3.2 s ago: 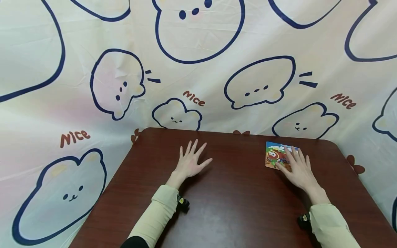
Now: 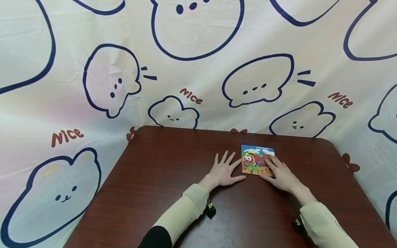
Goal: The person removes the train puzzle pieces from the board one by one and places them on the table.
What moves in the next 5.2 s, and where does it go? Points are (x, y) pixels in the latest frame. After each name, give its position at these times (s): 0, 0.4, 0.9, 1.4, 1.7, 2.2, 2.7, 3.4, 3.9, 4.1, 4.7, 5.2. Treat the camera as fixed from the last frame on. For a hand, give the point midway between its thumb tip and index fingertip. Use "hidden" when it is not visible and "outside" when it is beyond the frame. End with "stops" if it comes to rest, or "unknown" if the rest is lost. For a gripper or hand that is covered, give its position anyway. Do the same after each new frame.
train picture puzzle board: (258, 161) (252, 161) (244, 162) (236, 162) (232, 163) (226, 164) (223, 166) (221, 167) stops
white cloud and red corner puzzle piece: (268, 153) (263, 153) (254, 154) (247, 154) (243, 155) (238, 155) (234, 157) (231, 158) (227, 157) stops
blue sky edge puzzle piece with side tabs: (258, 151) (252, 151) (244, 152) (237, 152) (233, 153) (228, 154) (224, 156) (221, 157) stops
sky and green hill corner puzzle piece: (248, 151) (242, 151) (234, 152) (227, 152) (223, 153) (218, 154) (215, 156) (211, 157) stops
right hand: (258, 167) (253, 168) (244, 170) (237, 172) (233, 173) (227, 175) (225, 178) (228, 170) (225, 170) (227, 168) (225, 162) (222, 164)

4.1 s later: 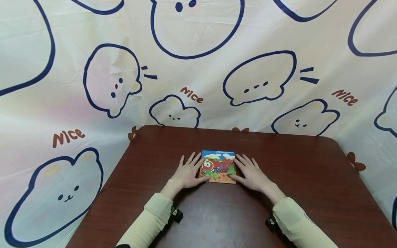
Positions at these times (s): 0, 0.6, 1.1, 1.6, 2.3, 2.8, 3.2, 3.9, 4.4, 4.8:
white cloud and red corner puzzle piece: (229, 157) (229, 157) (229, 156) (229, 157) (229, 157) (230, 159) (230, 158) (230, 157) (235, 157) (245, 159)
right hand: (228, 167) (226, 161) (224, 163) (223, 158) (226, 155) (224, 159) (224, 159) (226, 158) (233, 156) (242, 157)

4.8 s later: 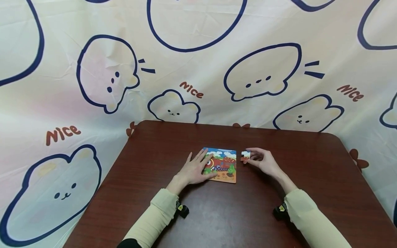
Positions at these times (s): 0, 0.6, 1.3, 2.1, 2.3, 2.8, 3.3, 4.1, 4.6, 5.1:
white cloud and red corner puzzle piece: (246, 156) (257, 158) (265, 159) stops
right hand: (243, 154) (255, 156) (263, 158) (257, 152) (244, 152) (223, 154) (218, 155) (213, 154) stops

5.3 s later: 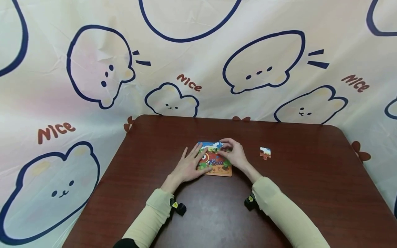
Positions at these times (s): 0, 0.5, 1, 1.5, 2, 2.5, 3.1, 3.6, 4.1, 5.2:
blue sky edge puzzle piece with side tabs: (216, 147) (232, 148) (243, 149) (248, 151) (247, 151) (251, 151) stops
right hand: (214, 147) (230, 148) (242, 149) (249, 152) (247, 152) (251, 151) (226, 144) (204, 147) (199, 147) (197, 149)

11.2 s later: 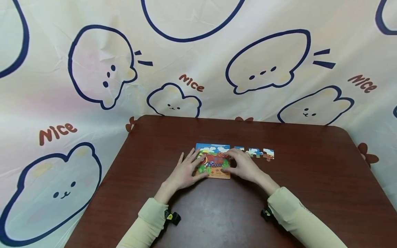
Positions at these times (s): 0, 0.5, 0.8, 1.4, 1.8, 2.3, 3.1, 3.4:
red and green puzzle piece: (223, 162) (223, 162) (222, 162) (223, 163) (222, 162) (224, 160) (251, 165) (257, 166)
right hand: (218, 162) (218, 162) (218, 164) (218, 163) (218, 161) (223, 160) (248, 164) (256, 166)

